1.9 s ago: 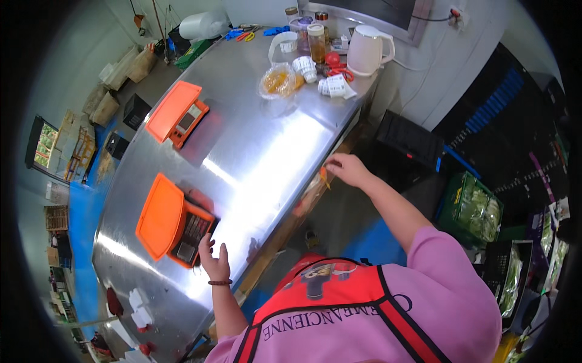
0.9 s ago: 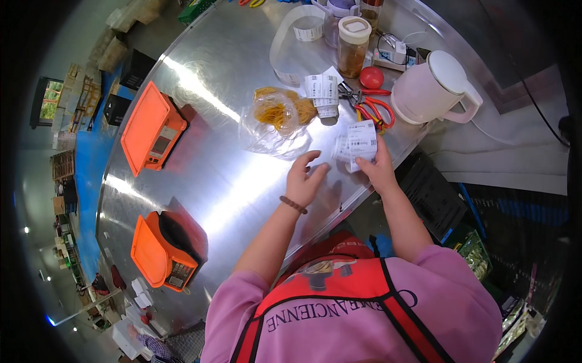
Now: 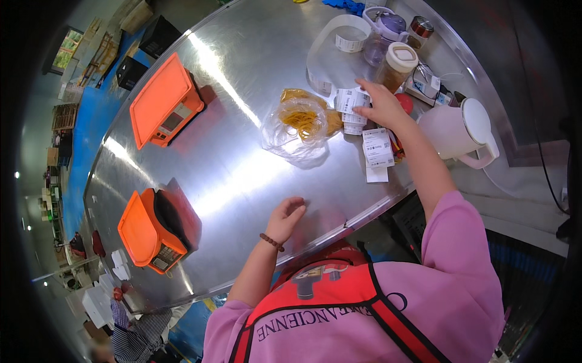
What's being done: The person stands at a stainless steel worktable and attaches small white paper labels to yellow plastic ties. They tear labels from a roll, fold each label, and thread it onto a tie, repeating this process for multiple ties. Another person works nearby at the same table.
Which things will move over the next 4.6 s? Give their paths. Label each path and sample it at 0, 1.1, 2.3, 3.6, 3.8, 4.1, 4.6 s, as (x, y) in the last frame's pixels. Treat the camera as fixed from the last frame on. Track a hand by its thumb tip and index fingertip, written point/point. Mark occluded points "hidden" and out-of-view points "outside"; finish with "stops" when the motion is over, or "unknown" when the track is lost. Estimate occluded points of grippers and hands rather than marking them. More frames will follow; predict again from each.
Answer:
white label roll: (352, 109) (250, 252) (331, 161) (331, 161) (331, 161) hidden hidden
left hand: (303, 208)/(302, 201) (246, 278)/(249, 266) (216, 313)/(216, 309) (314, 323)/(316, 322) (322, 329)/(324, 327) (282, 308)/(280, 307) (289, 292)/(288, 289)
right hand: (359, 107)/(359, 80) (268, 267)/(245, 242) (227, 274)/(222, 268) (317, 295)/(319, 286) (323, 291)/(326, 286) (270, 225)/(273, 225) (223, 186)/(226, 177)

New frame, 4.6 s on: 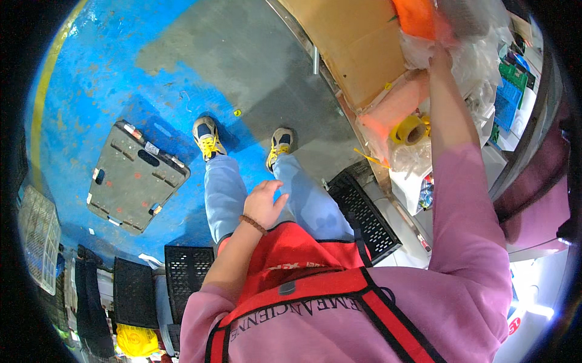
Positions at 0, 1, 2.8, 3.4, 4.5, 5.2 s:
clear bag of plastic trays: (468, 23) (439, 32) outside outside (245, 28) (233, 37)
orange plastic bag: (416, 16) (416, 16) (436, 12) (438, 16) (429, 72) (443, 83)
left hand: (285, 196)/(280, 185) (278, 174)/(272, 161) (221, 75)/(205, 51) (235, 81)/(221, 59) (227, 24)/(228, 16) (237, 35)/(244, 24)
right hand: (438, 43)/(440, 47) (382, 22)/(378, 22) (427, 23)/(444, 24) (433, 18)/(445, 22) (401, 69)/(410, 65) (265, 23)/(266, 19)

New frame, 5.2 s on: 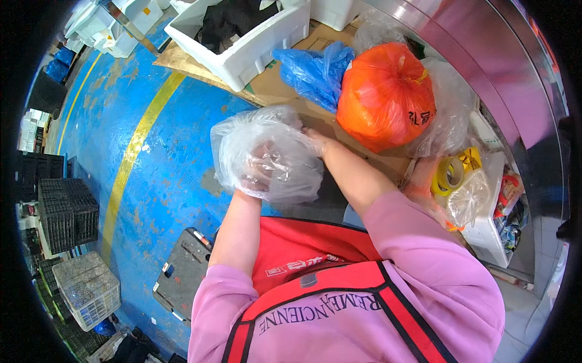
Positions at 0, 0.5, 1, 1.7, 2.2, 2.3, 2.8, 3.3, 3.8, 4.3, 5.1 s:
clear bag of plastic trays: (268, 154) (352, 181) (263, 53) (279, 62) (279, 62) (279, 62) (279, 62) (279, 62) (279, 62) (263, 71) (216, 73)
orange plastic bag: (386, 96) (386, 96) (386, 96) (386, 99) (386, 97) (387, 98) (391, 97) (391, 97) (388, 83) (362, 49) hidden
bundle of yellow ties with white tags: hidden hidden hidden hidden hidden hidden (423, 75) (332, 148) (201, 160) (227, 162) hidden
left hand: (264, 147)/(269, 140) (360, 227)/(375, 214) (284, 76)/(276, 69) (277, 133)/(264, 117) (289, 165)/(279, 152) (291, 166)/(282, 153) (288, 173)/(281, 160) (326, 174)/(323, 144) (181, 150)/(202, 145) (257, 173)/(256, 157) unknown
right hand: (288, 139)/(291, 137) (347, 185)/(349, 172) (305, 52)/(323, 34) (412, 87)/(416, 84) (410, 103)/(407, 89) (410, 102)/(406, 90) (429, 86)/(431, 77) (317, 166)/(310, 149) (364, 111)/(367, 112) (260, 58)/(255, 52) unknown

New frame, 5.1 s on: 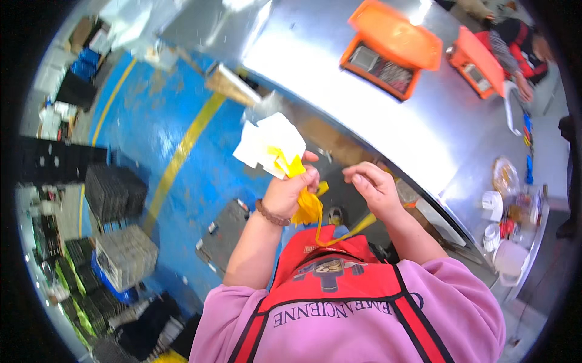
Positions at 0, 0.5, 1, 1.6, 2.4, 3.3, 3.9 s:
bundle of yellow ties with white tags: (291, 170) (433, 198) (479, 233) (531, 175) (532, 188) (540, 164) (516, 135)
left hand: (312, 172)/(314, 160) (432, 203)/(446, 168) (482, 234)/(492, 220) (531, 179)/(532, 156) (535, 191)/(535, 188) (454, 115)/(452, 100) (519, 135)/(515, 143)
right hand: (353, 180)/(348, 177) (455, 182)/(445, 165) (502, 225)/(494, 206) (546, 167)/(544, 160) (544, 182)/(540, 173) (555, 156)/(552, 154) (527, 134)/(522, 127)

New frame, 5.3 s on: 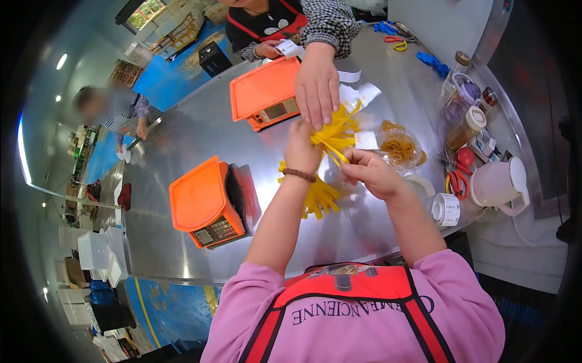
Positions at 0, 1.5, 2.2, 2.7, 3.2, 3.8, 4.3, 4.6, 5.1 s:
white label roll: (419, 189) (419, 189) (408, 192) (374, 215) (366, 220) (350, 228) (321, 168) (347, 180) (364, 205)
bundle of yellow ties with white tags: (329, 150) (385, 98) stops
single yellow tie with white tag: (338, 156) (343, 199) (303, 226) (300, 250) (300, 250) (300, 250) (285, 226) (283, 227) (306, 235)
left hand: (321, 135)/(315, 123) (310, 180)/(330, 179) (318, 206)/(308, 199) (361, 228)/(359, 218) (352, 249)/(346, 243) (345, 215)/(352, 209) (322, 199)/(317, 197) (333, 202)/(325, 198) (330, 206)/(337, 204)
right hand: (344, 163)/(343, 171) (322, 220)/(324, 232) (406, 194)/(412, 188) (375, 212)/(371, 201) (368, 199)/(356, 189) (359, 242)/(358, 232) (493, 194)/(491, 188) (508, 235)/(510, 221) (369, 239)/(365, 236)

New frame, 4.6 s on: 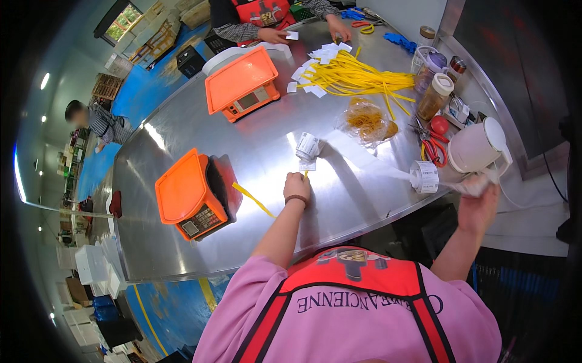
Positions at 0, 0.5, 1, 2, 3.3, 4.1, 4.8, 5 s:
white label roll: (309, 146) (320, 162) (324, 167) (305, 163) (425, 286) (432, 336) (449, 296) (451, 168)
single yellow tie with white tag: (266, 211) (283, 211) (315, 235) (244, 264) (142, 204) (111, 185) (172, 248) (293, 228)
left hand: (310, 180)/(303, 178) (300, 177)/(308, 176) (299, 200)/(319, 196) (185, 315)/(187, 318) (36, 221)/(40, 214) (61, 189)/(67, 179) (76, 273)/(78, 273) (223, 189)/(231, 182)
right hand: (490, 188)/(490, 174) (337, 200)/(333, 197) (328, 197)/(320, 192) (326, 154)/(319, 138) (401, 250)/(398, 251) (438, 291)/(445, 285) (456, 181)/(466, 174) (437, 138)/(443, 127)

